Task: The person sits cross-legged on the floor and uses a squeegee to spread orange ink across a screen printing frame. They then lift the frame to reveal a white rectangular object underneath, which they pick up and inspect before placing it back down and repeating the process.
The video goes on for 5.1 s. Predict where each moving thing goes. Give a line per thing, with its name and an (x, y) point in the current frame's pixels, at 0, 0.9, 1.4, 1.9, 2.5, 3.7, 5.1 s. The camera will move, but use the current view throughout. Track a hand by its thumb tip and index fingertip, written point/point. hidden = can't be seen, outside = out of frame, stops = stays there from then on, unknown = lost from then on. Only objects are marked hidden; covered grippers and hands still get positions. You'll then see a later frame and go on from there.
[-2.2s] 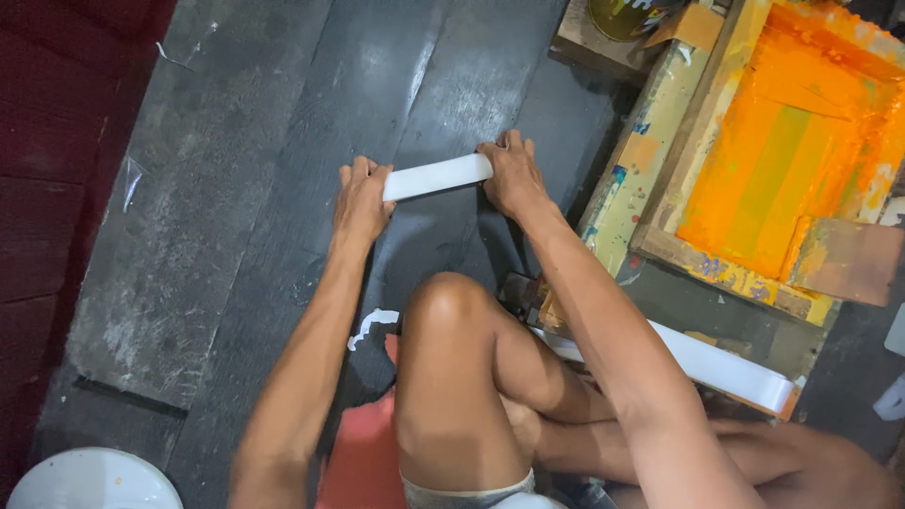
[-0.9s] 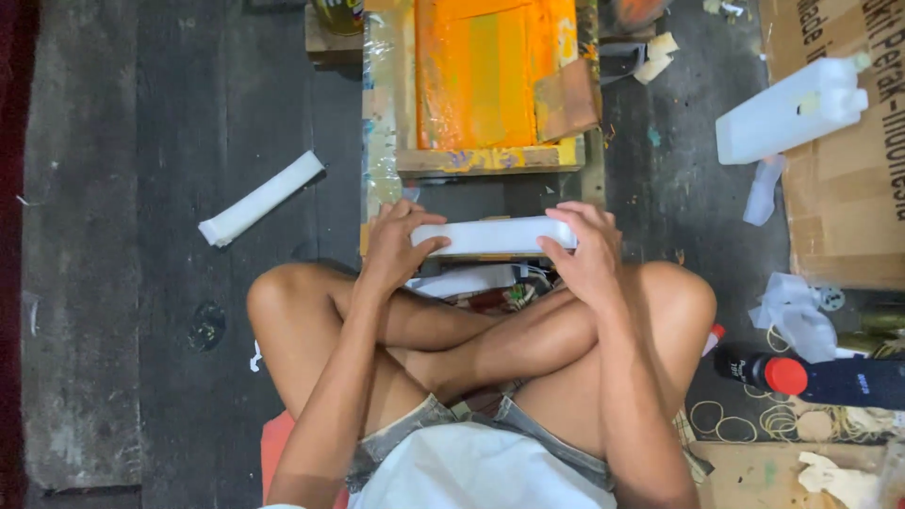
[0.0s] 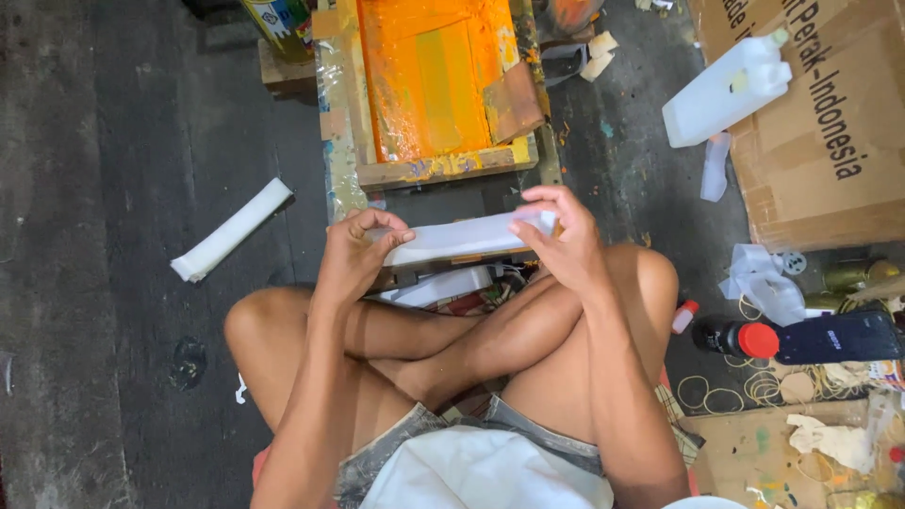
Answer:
single translucent plastic strip: (474, 232) (488, 220) (471, 244) (485, 238) (468, 200) (438, 132) (438, 133)
wooden screen printing frame with orange ink: (441, 78) (441, 78) (441, 78) (441, 78) (436, 61) (436, 4) (435, 4)
left hand: (412, 235)/(404, 230) (407, 215)/(415, 217) (391, 218)/(402, 222) (395, 177)/(397, 170) (376, 167)/(346, 149) (350, 72)/(320, 58) (351, 73)/(326, 60)
right hand: (512, 229)/(524, 206) (564, 214)/(565, 195) (536, 228)/(531, 196) (534, 249)/(526, 234) (507, 222)/(494, 211) (452, 219)/(450, 184) (449, 224)/(447, 189)

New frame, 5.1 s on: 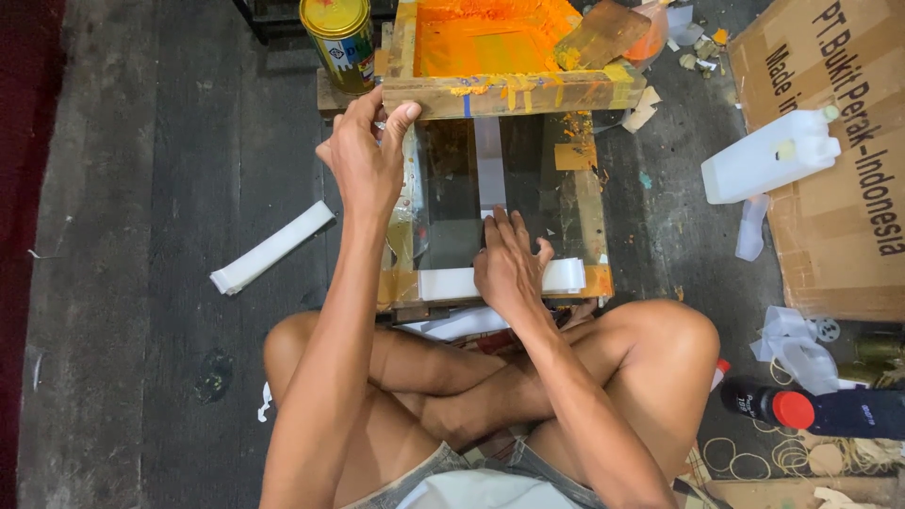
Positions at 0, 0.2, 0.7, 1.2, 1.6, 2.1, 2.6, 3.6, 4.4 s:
single translucent plastic strip: (489, 165) (489, 168) (494, 213) (494, 213) hidden hidden hidden hidden hidden
wooden screen printing frame with orange ink: (505, 42) (504, 44) (494, 103) (496, 99) (493, 106) (489, 113) stops
left hand: (422, 107)/(396, 90) (422, 111)/(395, 93) (430, 212)/(398, 182) (429, 206)/(402, 177) (429, 217)/(404, 189) (439, 229)/(411, 192) (466, 292)/(456, 249) (445, 300)/(460, 263) (443, 275)/(450, 260)
right hand: (490, 256)/(491, 221) (493, 259)/(494, 221) (508, 272)/(501, 241) (495, 261)/(491, 228) (498, 260)/(491, 229) (528, 276)/(517, 247) (553, 289)/(551, 235) (559, 294)/(545, 255) (570, 274)/(564, 255)

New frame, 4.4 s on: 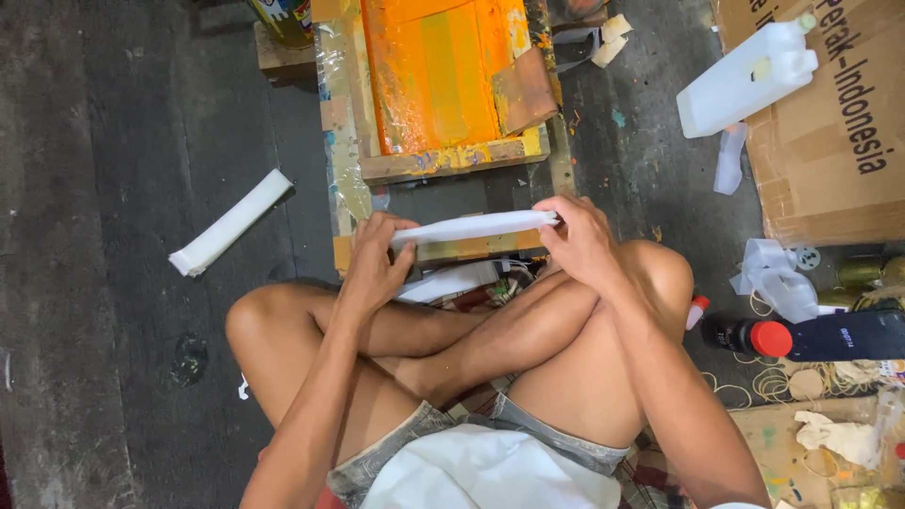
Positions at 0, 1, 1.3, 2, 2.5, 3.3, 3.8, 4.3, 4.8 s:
brown wooden squeegee: (523, 92) (523, 92) (523, 92) (523, 92) (523, 92) outside (429, 91) (437, 74) outside
left hand: (413, 244)/(418, 228) (416, 261)/(416, 229) (412, 262)/(417, 230) (409, 267)/(404, 222) (378, 163)/(371, 145) (373, 55)/(362, 66) (371, 85)/(358, 82) (380, 79)/(361, 81) (371, 42)/(365, 18)
right hand: (543, 231)/(535, 212) (532, 256)/(521, 214) (529, 257)/(517, 211) (534, 249)/(523, 211) (547, 116)/(572, 96) (454, 40)/(442, 27) (462, 122)/(451, 109) (465, 118)/(457, 93) (455, 44)/(453, 20)

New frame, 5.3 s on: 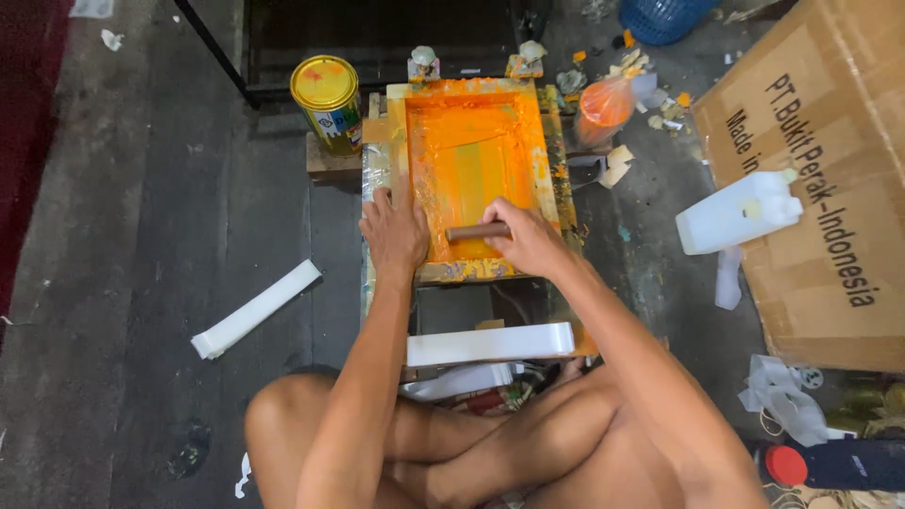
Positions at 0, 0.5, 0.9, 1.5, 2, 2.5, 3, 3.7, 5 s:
brown wooden squeegee: (479, 232) (478, 220) (473, 144) (479, 228) (479, 234) (475, 149) (479, 222) (478, 210) (486, 235)
left hand: (417, 204)/(406, 175) (414, 206)/(401, 178) (412, 171)/(408, 145) (413, 195)/(393, 174) (413, 205)/(392, 189) (411, 172)/(398, 167) (412, 188)/(394, 181) (412, 190)/(396, 185) (417, 204)/(396, 199)
right hand: (489, 241)/(489, 224) (491, 233)/(484, 217) (482, 163)/(479, 147) (492, 233)/(484, 225) (494, 242)/(480, 227) (488, 168)/(480, 157) (495, 231)/(484, 223) (490, 227)/(486, 199) (498, 245)/(492, 223)

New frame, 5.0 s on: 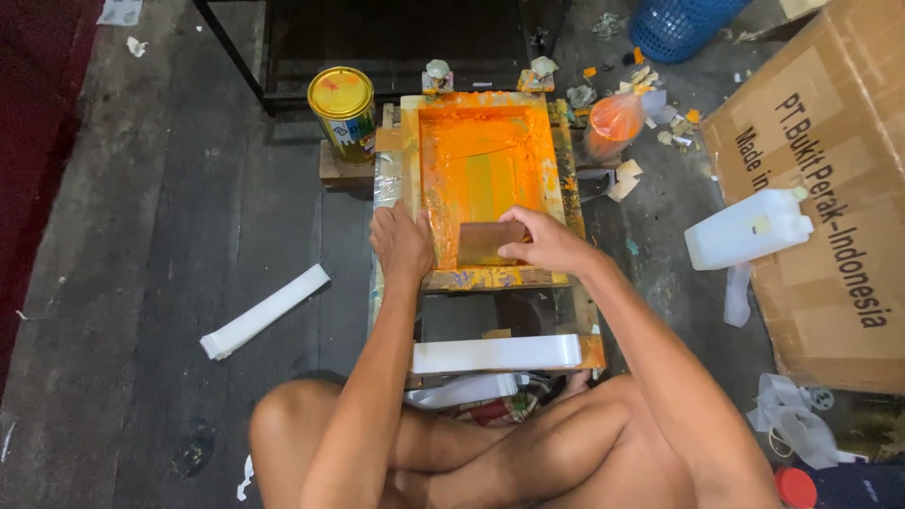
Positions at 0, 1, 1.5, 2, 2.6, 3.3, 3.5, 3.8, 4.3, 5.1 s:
brown wooden squeegee: (492, 242) (489, 209) (487, 242) (489, 163) (490, 232) (492, 213) (491, 172) (491, 185) (495, 245) (487, 183)
left hand: (424, 209)/(404, 203) (423, 174)/(405, 173) (424, 212)/(403, 206) (422, 174)/(407, 174) (419, 188)/(404, 185) (423, 189)/(408, 189) (421, 174)/(411, 174) (421, 169)/(410, 170) (421, 207)/(404, 203) (420, 168)/(406, 169)
right hand: (503, 252)/(499, 229) (497, 224)/(495, 197) (499, 255)/(498, 225) (497, 179)/(505, 153) (502, 242)/(500, 220) (505, 225)/(501, 193) (499, 187)/(502, 158) (499, 191)/(498, 177) (510, 250)/(508, 237) (500, 194)/(496, 167)

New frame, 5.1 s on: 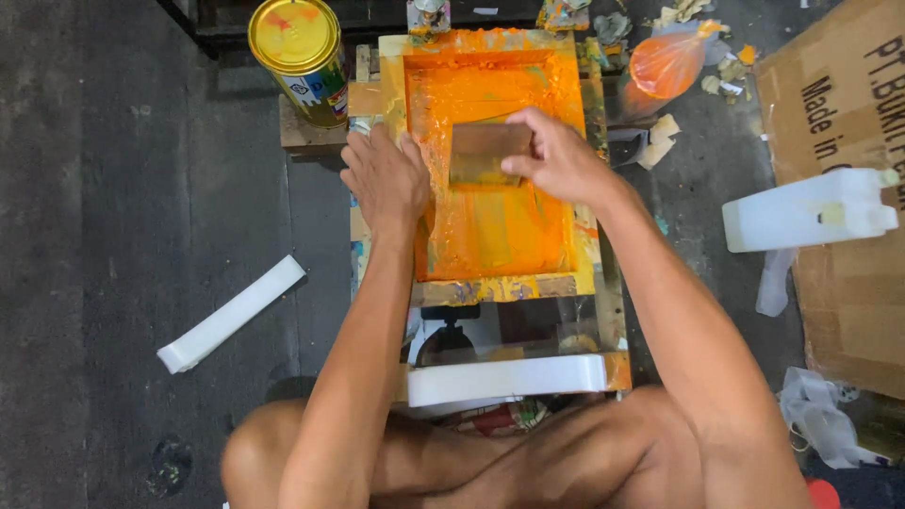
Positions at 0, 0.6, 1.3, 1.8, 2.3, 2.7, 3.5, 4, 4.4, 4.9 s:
brown wooden squeegee: (491, 151) (499, 203) (499, 198) (491, 131) (503, 241) (502, 220) (494, 172) (503, 248) (570, 198) (600, 217)
left hand: (403, 132)/(386, 131) (404, 150)/(386, 139) (410, 168)/(386, 160) (408, 123)/(384, 120) (409, 179)/(386, 169) (412, 195)/(390, 183) (412, 132)/(391, 128) (416, 212)/(391, 203) (419, 219)/(396, 209) (430, 252)/(405, 240)
right hand: (507, 167)/(503, 129) (510, 212)/(510, 192) (518, 211)/(512, 173) (503, 139)/(503, 124) (520, 249)/(516, 230) (517, 232)/(514, 196) (505, 184)/(508, 164) (519, 260)/(519, 223) (570, 226)/(600, 182) (591, 273)/(645, 238)

